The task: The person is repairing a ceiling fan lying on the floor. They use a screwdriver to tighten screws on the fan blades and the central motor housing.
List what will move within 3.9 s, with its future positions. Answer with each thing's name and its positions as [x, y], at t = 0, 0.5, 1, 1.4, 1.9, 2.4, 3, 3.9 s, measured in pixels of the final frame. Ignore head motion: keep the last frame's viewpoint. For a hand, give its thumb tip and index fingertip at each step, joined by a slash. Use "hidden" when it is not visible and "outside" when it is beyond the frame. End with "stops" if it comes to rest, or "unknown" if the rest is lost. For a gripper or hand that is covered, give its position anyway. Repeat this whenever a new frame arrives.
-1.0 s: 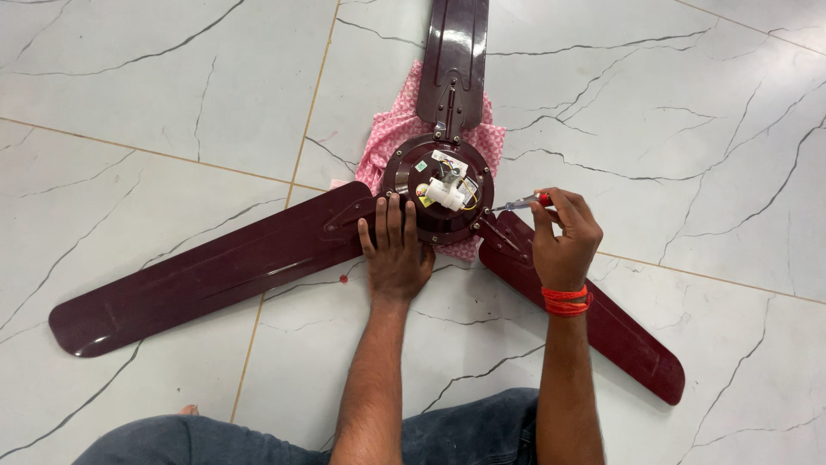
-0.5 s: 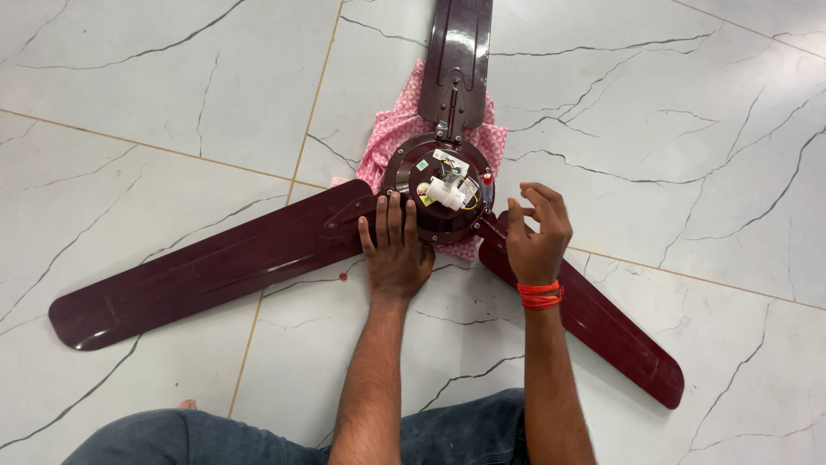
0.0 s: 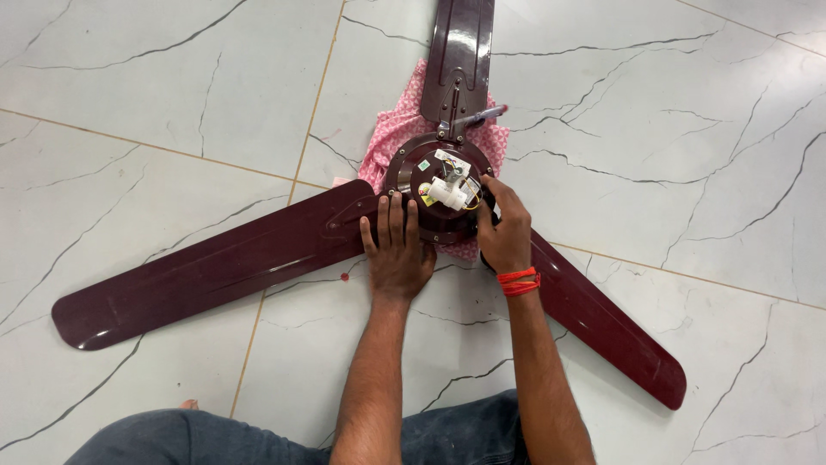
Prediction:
screwdriver with red cap: [481, 116] [561, 90] [540, 121] [568, 187] [531, 212] [525, 224] [515, 226] [511, 225]
left hand: [425, 244]/[411, 201] [425, 245]/[411, 201] [426, 242]/[411, 201] [426, 245]/[411, 202] [428, 249]/[416, 206] [423, 305]/[436, 256] [427, 315]/[424, 257] [426, 296]/[430, 248]
right hand: [485, 200]/[487, 176] [540, 115]/[539, 100] [540, 129]/[541, 121] [575, 195]/[578, 184] [527, 212]/[552, 198] [515, 224]/[533, 214] [503, 225]/[522, 214] [505, 229]/[536, 204]

